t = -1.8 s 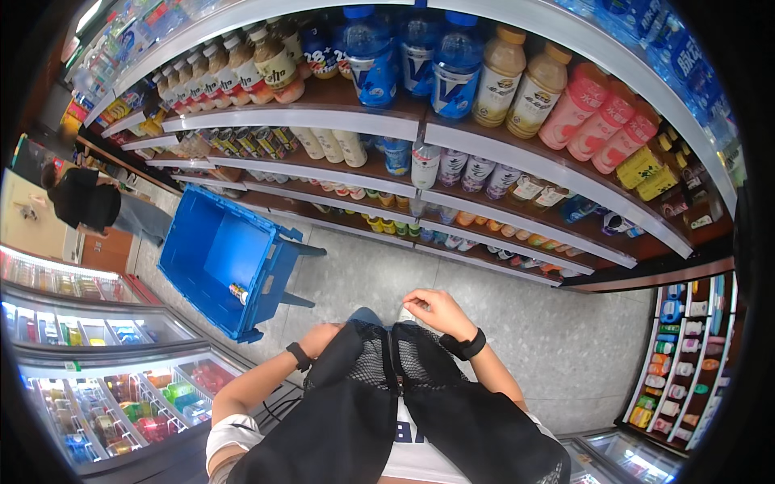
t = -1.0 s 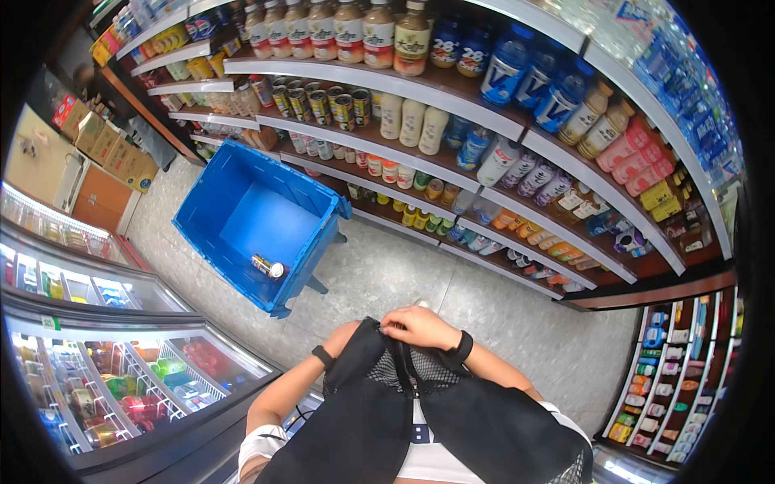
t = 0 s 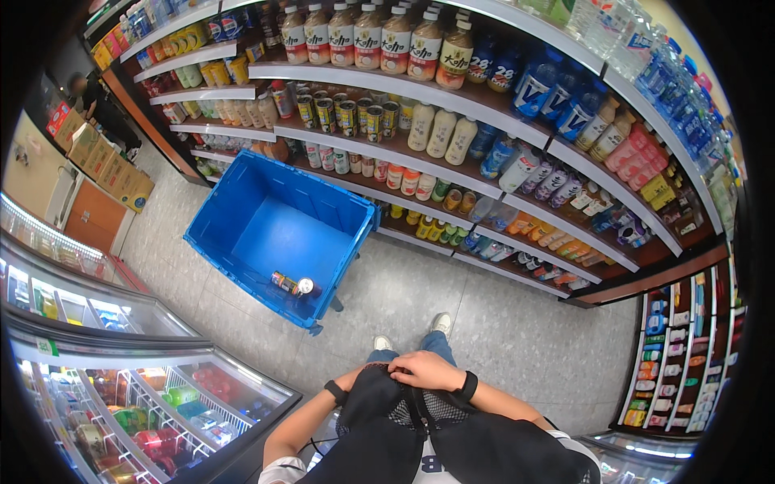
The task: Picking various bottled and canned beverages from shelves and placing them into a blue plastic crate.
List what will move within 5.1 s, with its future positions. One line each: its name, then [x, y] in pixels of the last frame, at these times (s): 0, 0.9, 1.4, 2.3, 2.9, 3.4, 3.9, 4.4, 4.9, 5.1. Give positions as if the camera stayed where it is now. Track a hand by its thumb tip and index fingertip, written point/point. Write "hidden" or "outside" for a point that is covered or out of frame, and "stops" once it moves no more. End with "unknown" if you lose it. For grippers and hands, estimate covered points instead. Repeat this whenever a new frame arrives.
blue sports drink bottle: [534, 86] [534, 86] [534, 86] [526, 86] [526, 143] [399, 313] [356, 347] [283, 301] [287, 260] [298, 260]
left hand: [381, 381]/[394, 367] [372, 354]/[382, 343] [430, 165]/[417, 136] [523, 79]/[502, 38] [501, 149]/[492, 98] [400, 315]/[383, 272] [369, 352]/[341, 312] [311, 324]/[284, 291] [277, 322]/[271, 301] [262, 319]/[263, 301]
right hand: [395, 373]/[391, 367] [406, 347]/[401, 342] [457, 302]/[452, 298] [512, 290]/[509, 287] [490, 294]/[486, 290] [428, 323]/[420, 303] [358, 352]/[349, 321] [300, 313]/[304, 289] [309, 272]/[321, 257] [316, 270]/[331, 259]

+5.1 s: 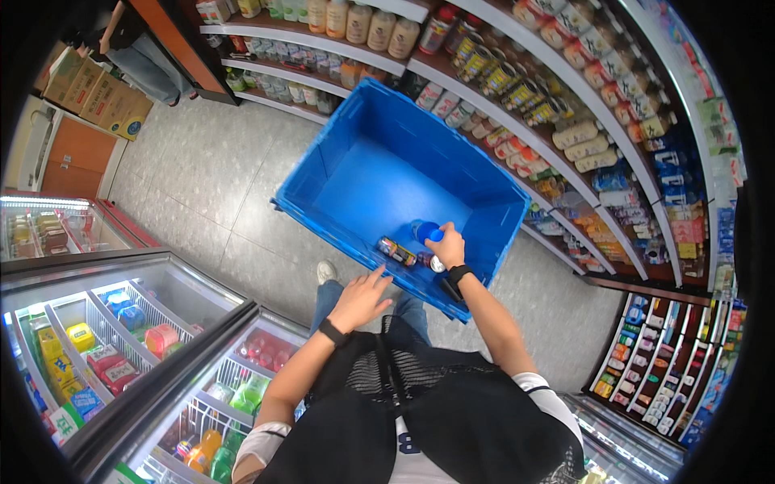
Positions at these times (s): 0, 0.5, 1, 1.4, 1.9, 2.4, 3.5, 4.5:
blue sports drink bottle: [425, 232] [410, 238] [407, 245] [403, 249] [407, 220] stops
yellow pineapple beer can: hidden hidden outside outside outside outside outside [347, 96]
left hand: [383, 299]/[383, 277] [261, 279]/[255, 264] [270, 238]/[271, 224] [259, 165]/[263, 155] [291, 78]/[301, 71] outside outside [310, 110]/[352, 88]
right hand: [425, 238]/[441, 227] [411, 241]/[427, 227] [408, 253]/[422, 238] [403, 258]/[420, 248] [374, 207]/[391, 203] outside outside [349, 112]/[381, 122]

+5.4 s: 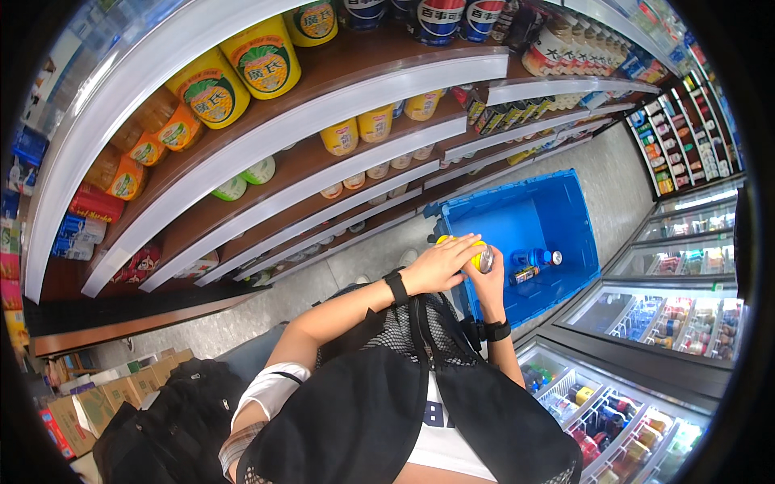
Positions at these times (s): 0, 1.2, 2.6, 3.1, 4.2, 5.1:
yellow pineapple beer can: [467, 252] [477, 265] [491, 247] stops
yellow bottle with yellow cap: [423, 105] [423, 105] [423, 105] [429, 104] [508, 252] [496, 275]
left hand: [462, 272]/[483, 243] [421, 219]/[421, 209] [427, 152]/[427, 125] [424, 136]/[395, 98] [474, 272]/[497, 247] [470, 299]/[479, 288]
right hand: [463, 257]/[482, 243] [475, 259]/[492, 260] [497, 208]/[506, 205] [403, 106]/[426, 80] [485, 251]/[504, 256] [479, 271]/[494, 274]

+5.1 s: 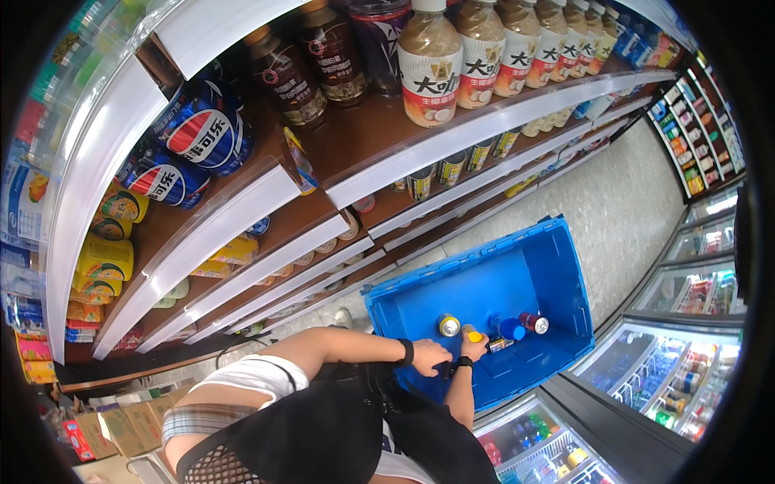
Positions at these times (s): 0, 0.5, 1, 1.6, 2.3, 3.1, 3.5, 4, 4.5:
orange juice glass bottle: [87, 306] [87, 306] [87, 306] [91, 316] [91, 290] [151, 358] [356, 358] [429, 343] [407, 323]
left hand: [432, 369]/[446, 356] [433, 338]/[440, 328] [377, 316]/[385, 299] [110, 273]/[86, 277] [121, 240]/[80, 247] [201, 362]/[176, 378] [343, 359]/[366, 344] [412, 342]/[439, 330] [399, 320]/[409, 308]
right hand: [462, 326]/[482, 328] [468, 316]/[487, 320] [424, 280]/[434, 272] [178, 335]/[164, 320] [98, 267]/[90, 243] [188, 364]/[152, 328] [348, 356]/[373, 336] [417, 339]/[437, 332] [404, 313]/[409, 309]

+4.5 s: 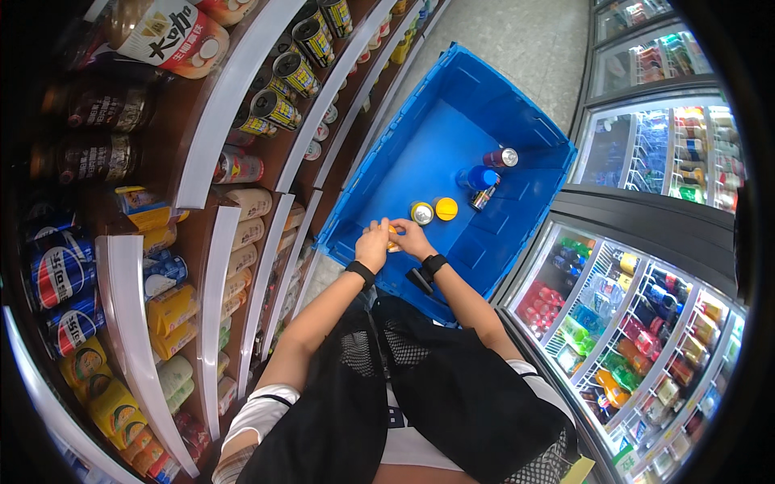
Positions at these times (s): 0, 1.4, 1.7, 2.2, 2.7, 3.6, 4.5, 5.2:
green bottle with white cap: [173, 374] [173, 374] [173, 374] [193, 368] [188, 377] [396, 214] [435, 192] [410, 199]
left hand: [383, 240]/[384, 223] [235, 325]/[222, 328] [194, 364]/[181, 388] [203, 368]/[185, 374] [209, 365]/[185, 356] [390, 257]/[391, 233] [357, 265]/[354, 254] [227, 357]/[223, 355]
right hand: [383, 231]/[386, 224] [358, 206]/[361, 185] [226, 348]/[205, 336] [175, 347]/[166, 340] [197, 369]/[179, 345] [388, 221]/[404, 199] [409, 188]/[423, 172] [344, 214]/[344, 196]

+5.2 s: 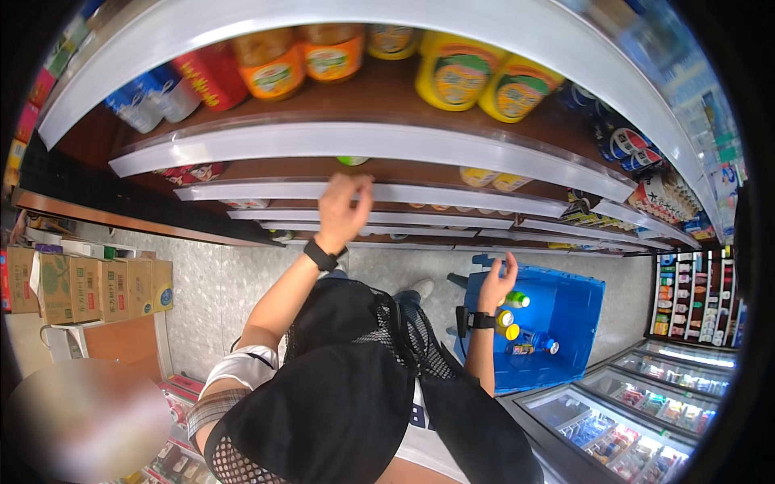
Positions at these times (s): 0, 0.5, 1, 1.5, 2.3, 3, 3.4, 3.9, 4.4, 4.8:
red milk can with cartoon face: [206, 172] [189, 172] [207, 162] [227, 161] [422, 267] [489, 315] [469, 331] [458, 329] [475, 329] hidden
left hand: [376, 194]/[379, 189] [231, 148]/[191, 148] [246, 139]/[228, 141] [273, 147]/[260, 140] [405, 282]/[432, 278] [452, 306]/[467, 291] [431, 295]/[434, 284] [410, 300]/[409, 289] [390, 251]/[392, 239] [247, 131]/[221, 114]
right hand: [501, 261]/[510, 256] [388, 241]/[389, 232] [296, 211]/[292, 204] [278, 190]/[279, 157] [405, 274]/[439, 242] [487, 316]/[493, 312] [455, 329]/[473, 324] [445, 330]/[463, 324] [472, 319]/[484, 320] [515, 321]/[520, 321]

